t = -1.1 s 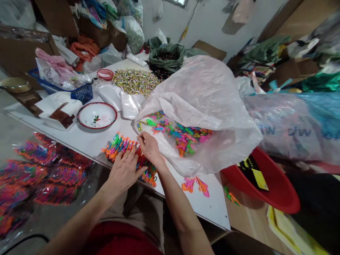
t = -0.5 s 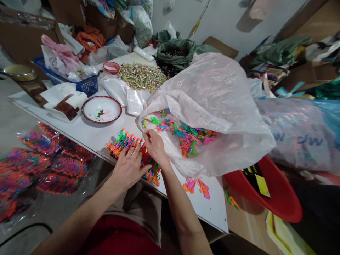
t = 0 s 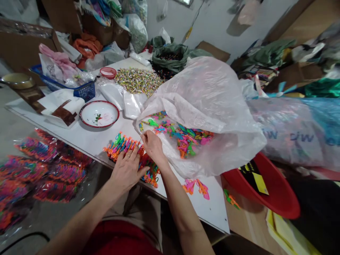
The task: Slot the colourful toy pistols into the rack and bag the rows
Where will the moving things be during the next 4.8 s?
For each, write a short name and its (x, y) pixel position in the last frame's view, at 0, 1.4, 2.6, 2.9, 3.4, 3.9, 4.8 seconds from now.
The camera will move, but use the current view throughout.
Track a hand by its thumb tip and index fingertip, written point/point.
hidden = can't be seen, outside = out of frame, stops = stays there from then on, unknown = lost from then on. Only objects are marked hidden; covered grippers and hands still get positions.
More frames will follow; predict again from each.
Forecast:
left hand: (147, 166)/(140, 154) (140, 145)/(141, 139) (145, 148)/(138, 143) (144, 147)/(137, 146) stops
right hand: (143, 136)/(142, 138) (146, 137)/(145, 140) (143, 138)/(144, 140) (145, 138)/(145, 141) (143, 137)/(145, 139) (146, 137)/(146, 136) (152, 130)/(152, 130)

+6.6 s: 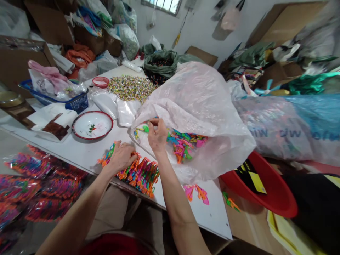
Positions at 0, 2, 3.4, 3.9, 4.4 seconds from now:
rack of colourful toy pistols: (131, 169) (136, 164) (139, 163) (139, 158) (137, 156)
left hand: (136, 154)/(133, 156) (119, 156)/(113, 143) (120, 160)/(120, 149) (120, 149)/(118, 140) (130, 154)/(129, 154)
right hand: (150, 122)/(150, 123) (159, 157)/(162, 152) (168, 170)/(158, 163) (160, 164)/(156, 158) (148, 159)/(144, 157)

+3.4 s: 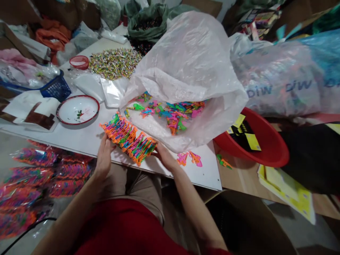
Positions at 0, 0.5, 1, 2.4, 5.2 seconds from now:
left hand: (109, 138)/(109, 129) (105, 127)/(104, 120) (118, 132)/(118, 132) (120, 124)/(113, 115) outside
right hand: (157, 141)/(149, 136) (148, 136)/(143, 131) (136, 134)/(133, 132) (136, 130)/(140, 119) unknown

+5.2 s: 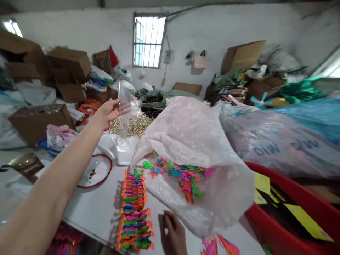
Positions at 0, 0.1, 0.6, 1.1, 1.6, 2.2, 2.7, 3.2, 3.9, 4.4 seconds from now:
clear plastic packaging bag: (127, 110) (141, 102) (164, 182) (203, 228) outside (194, 231) (148, 124) (134, 149) (116, 181) (116, 182)
left hand: (120, 101)/(124, 100) (130, 92)/(134, 92) (157, 117)/(165, 120) (184, 222)/(181, 204) (201, 224)/(193, 224) (186, 207)/(186, 202) (127, 141)/(125, 144) unknown

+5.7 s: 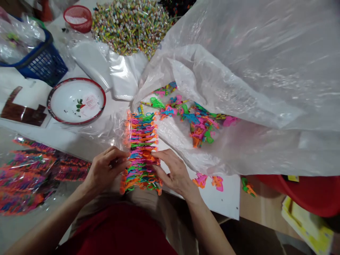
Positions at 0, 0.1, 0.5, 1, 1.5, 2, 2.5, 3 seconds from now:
clear plastic packaging bag: (109, 132) (109, 132) (108, 136) (108, 133) (105, 142) (22, 142) (139, 3) (137, 93)
left hand: (129, 160)/(129, 159) (129, 160)/(128, 159) (101, 145)/(99, 140) (124, 154)/(132, 146) (110, 146)/(115, 138) unknown
right hand: (155, 165)/(151, 157) (155, 163)/(150, 155) (172, 154)/(169, 148) (153, 154)/(150, 146) (158, 153)/(158, 141) (82, 108)/(84, 73) (214, 15)/(196, 27) (160, 122)/(155, 124)

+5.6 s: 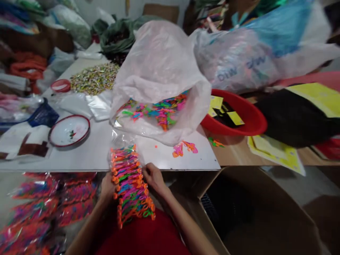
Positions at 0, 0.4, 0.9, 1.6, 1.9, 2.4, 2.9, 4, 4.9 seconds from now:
rack of colourful toy pistols: (131, 184) (125, 181) (119, 180) (120, 179) (122, 177) (122, 177) (122, 178) (118, 177) (127, 178)
clear plastic packaging bag: (124, 150) (124, 152) (120, 155) (120, 158) (121, 157) (121, 156) (120, 157) (118, 163) (127, 173)
left hand: (122, 173)/(121, 170) (108, 168)/(110, 165) (109, 164)/(110, 164) (118, 183)/(113, 170) (114, 182)/(116, 173) (119, 178)/(115, 175) (115, 180)/(114, 178) (116, 177)/(110, 166) (116, 225)/(113, 232)
right hand: (143, 169)/(143, 172) (141, 159)/(138, 158) (138, 168)/(135, 169) (137, 175)/(135, 175) (139, 174)/(138, 176) (137, 174)/(137, 176) (138, 177)/(136, 179) (136, 186)/(136, 186) (154, 221)/(156, 220)

